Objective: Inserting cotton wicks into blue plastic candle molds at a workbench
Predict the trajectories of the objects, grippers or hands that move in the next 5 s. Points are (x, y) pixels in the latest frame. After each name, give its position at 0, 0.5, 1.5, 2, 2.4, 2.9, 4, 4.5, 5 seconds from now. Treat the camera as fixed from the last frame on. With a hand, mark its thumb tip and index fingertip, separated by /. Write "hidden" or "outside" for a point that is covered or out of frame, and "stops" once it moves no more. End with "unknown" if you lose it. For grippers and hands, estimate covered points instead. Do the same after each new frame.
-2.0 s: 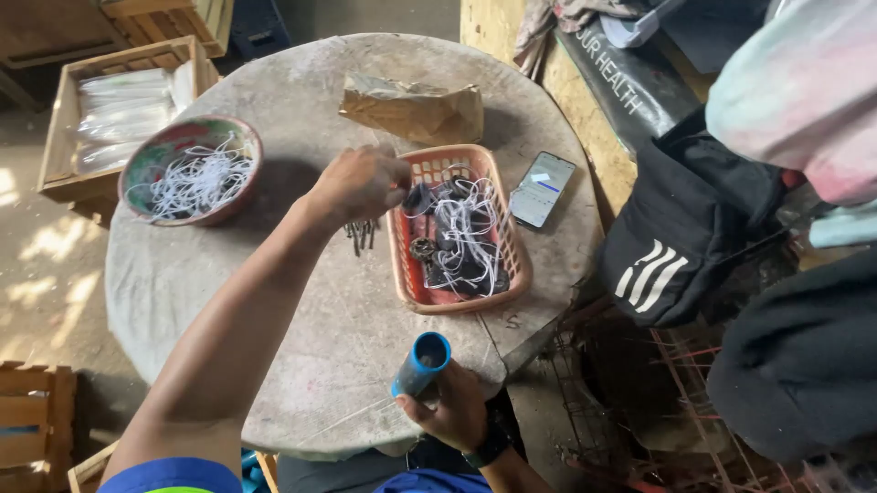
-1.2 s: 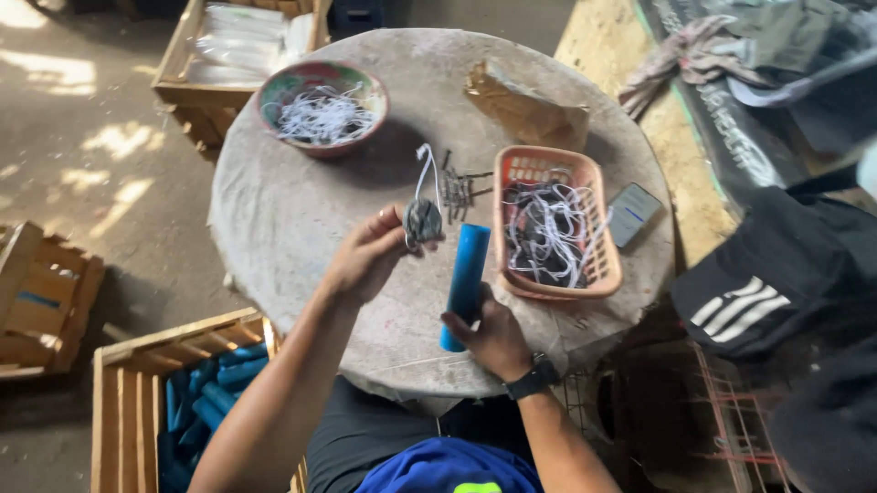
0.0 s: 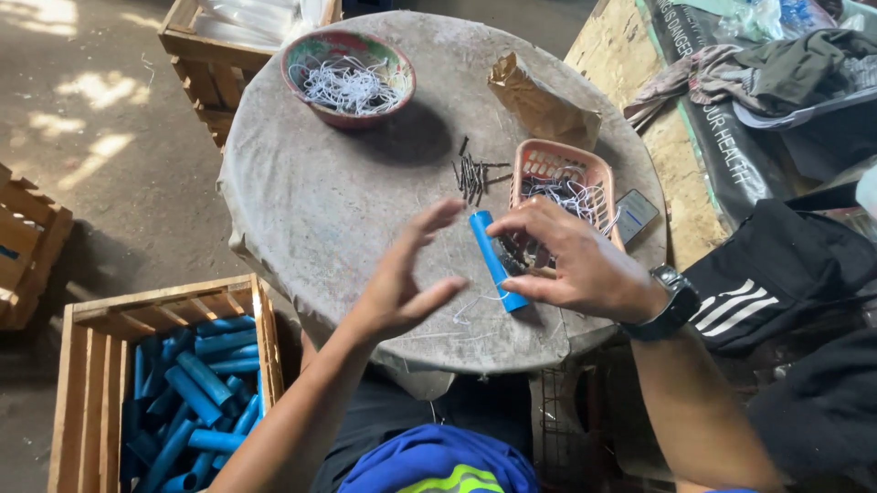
blue plastic candle mold: (497, 260) (497, 260) (497, 260) (497, 260) (497, 260) (462, 253) (525, 260) (515, 254) (541, 251)
dark round cap with white wick: (518, 252) (617, 212) (481, 266) (441, 268) (362, 226) (357, 182) (443, 191) (453, 203) (487, 194)
left hand: (467, 280)/(451, 199) (429, 299)/(444, 311) (472, 292)/(462, 227) (445, 294)/(437, 252) (371, 251)/(359, 210) (372, 220)/(357, 160) (460, 231)/(439, 173) (457, 237)/(444, 183) (490, 228)/(481, 167)
right hand: (498, 280)/(486, 227) (607, 240)/(602, 180) (491, 293)/(466, 224) (452, 285)/(434, 234) (479, 200)/(484, 167) (454, 243)/(461, 200) (474, 271)/(479, 226) (468, 273)/(480, 220) (472, 266)/(490, 220)

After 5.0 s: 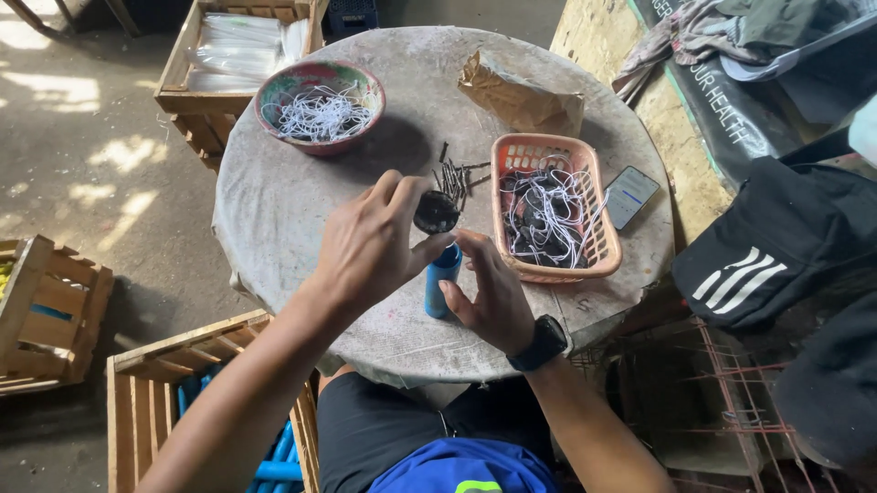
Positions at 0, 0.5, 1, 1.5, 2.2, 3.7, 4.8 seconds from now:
blue plastic candle mold: (440, 278) (431, 287) (429, 306) (502, 227) (490, 240) (370, 307) (360, 290)
dark round cap with white wick: (436, 212) (425, 239) (441, 249) (541, 176) (617, 177) hidden hidden
left hand: (445, 245)/(426, 187) (430, 268)/(420, 218) (458, 276)/(444, 231) (407, 288)/(399, 263) (475, 283)/(477, 274) (443, 261)/(436, 260) (449, 262)/(442, 258)
right hand: (444, 283)/(453, 234) (441, 279)/(454, 239) (440, 279)/(452, 237) (552, 198)/(523, 183) (603, 231)/(605, 197) (445, 264)/(452, 261) (455, 268)/(461, 271)

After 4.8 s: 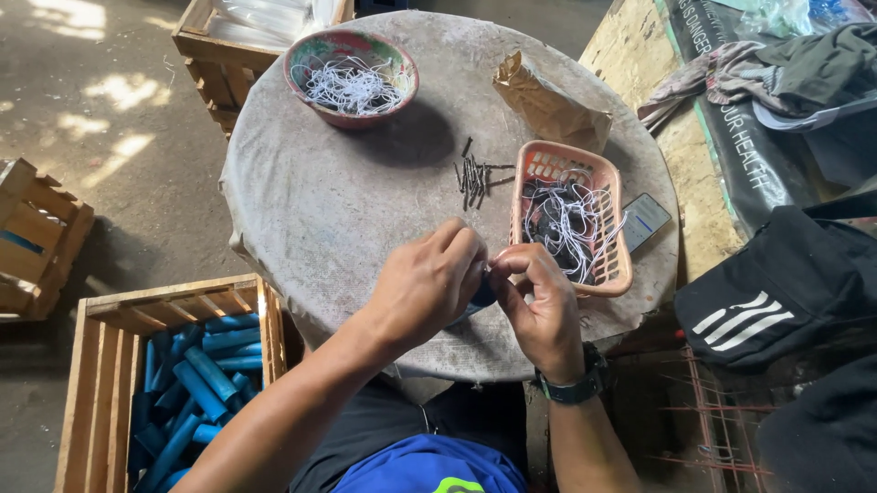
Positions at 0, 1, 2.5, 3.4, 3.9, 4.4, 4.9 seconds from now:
blue plastic candle mold: (477, 294) (515, 302) (500, 288) (506, 295) (499, 295) (505, 298) (507, 299)
left hand: (482, 265)/(475, 260) (442, 190)/(442, 190) (482, 283)/(476, 283) (493, 282)/(481, 286) (482, 279)/(467, 282) (484, 286)/(474, 288) (489, 289)/(484, 282)
right hand: (488, 271)/(492, 275) (551, 297)/(548, 297) (524, 264)/(523, 266) (523, 270)/(521, 275) (515, 271)/(508, 278) (521, 275)/(516, 282) (517, 276)/(516, 280)

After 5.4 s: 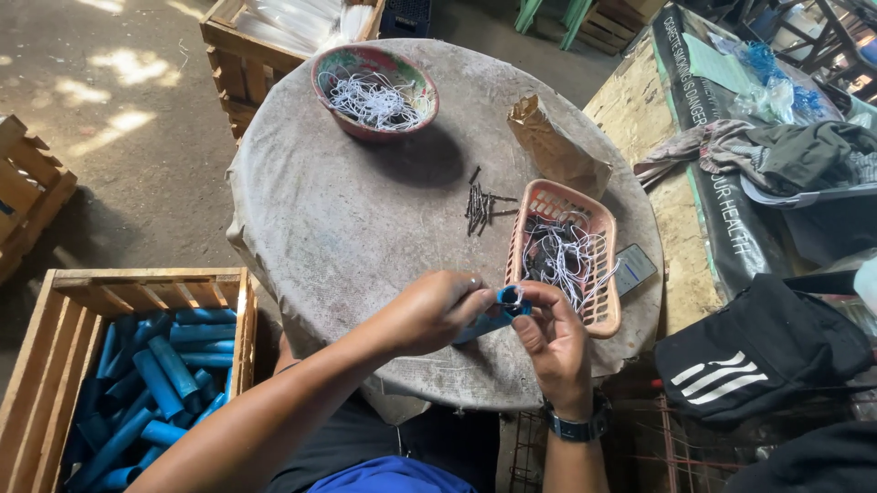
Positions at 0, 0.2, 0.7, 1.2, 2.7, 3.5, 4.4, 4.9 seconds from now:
blue plastic candle mold: (493, 315) (502, 313) (510, 312) (503, 325) (520, 346) (530, 335) (485, 327) (485, 332)
dark round cap with white wick: hidden hidden hidden hidden hidden (462, 334) (489, 312) (500, 313)
small dark metal nail: (504, 305) (508, 306) (509, 312) (512, 317) (529, 342) (600, 339) hidden hidden
left hand: (492, 295)/(490, 319) (492, 311)/(487, 329) (498, 325)/(493, 337) (492, 321)/(483, 325) (501, 340)/(487, 364) (471, 349)/(462, 301) (495, 350)/(490, 293) (491, 327)/(497, 291)
right hand: (517, 322)/(517, 291) (508, 327)/(523, 291) (502, 328)/(524, 293) (500, 338)/(529, 306) (510, 363)/(522, 318) (588, 351)/(593, 322) (468, 331)/(496, 299) (483, 341)/(506, 290)

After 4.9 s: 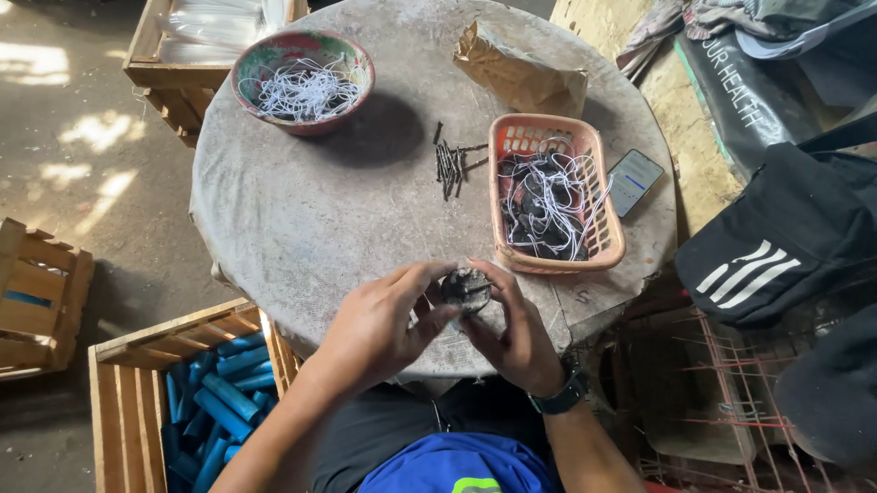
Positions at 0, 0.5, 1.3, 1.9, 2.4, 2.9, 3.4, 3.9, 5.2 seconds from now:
blue plastic candle mold: (455, 313) (454, 320) (459, 319) (463, 317) (466, 308) (470, 300) (497, 315) (494, 324) (489, 371)
dark round cap with white wick: (466, 289) (471, 299) (486, 307) (479, 299) (483, 303) (453, 285) (436, 305) (424, 317) (509, 296)
left hand: (455, 308)/(453, 268) (440, 303)/(444, 289) (446, 313)/(439, 306) (450, 315)/(448, 294) (455, 306)/(445, 300) (439, 321)/(438, 248) (438, 332)/(440, 276) (425, 343)/(428, 285) (480, 415)/(474, 370)
right hand: (459, 320)/(470, 260) (458, 330)/(462, 274) (451, 332)/(476, 267) (452, 326)/(471, 270) (461, 334)/(468, 276) (431, 315)/(446, 266) (435, 337)/(438, 283) (429, 353)/(429, 296) (494, 306)/(488, 291)

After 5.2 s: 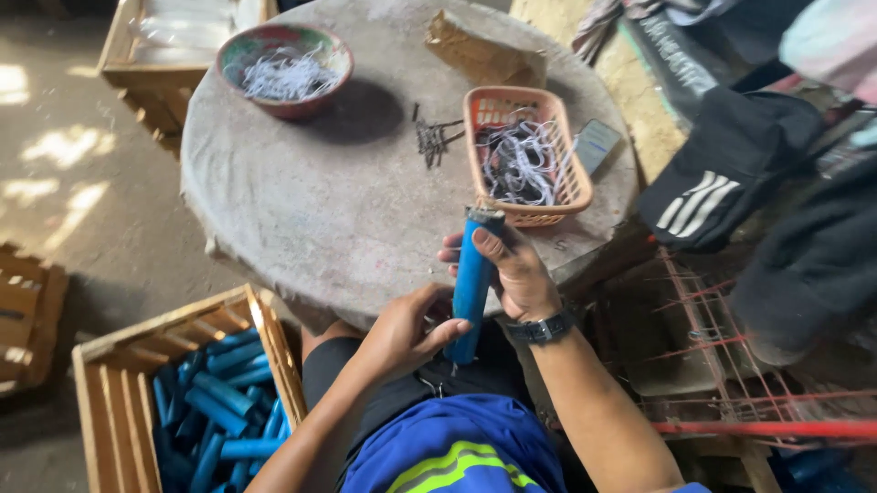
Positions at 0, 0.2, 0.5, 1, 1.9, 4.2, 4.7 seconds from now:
blue plastic candle mold: (473, 288) (448, 286) (378, 280) (301, 152) (280, 144) stops
dark round cap with white wick: (485, 216) (455, 211) (385, 214) (341, 143) (335, 128) stops
left hand: (468, 325)/(459, 293) (450, 318)/(439, 294) (385, 319)/(366, 297) (272, 146)/(278, 131) (266, 310)/(247, 300) (160, 425)/(159, 428) unknown
right hand: (473, 227)/(467, 223) (443, 227)/(436, 225) (459, 255)/(454, 235) (469, 256)/(465, 239) (459, 253)/(454, 238) unknown

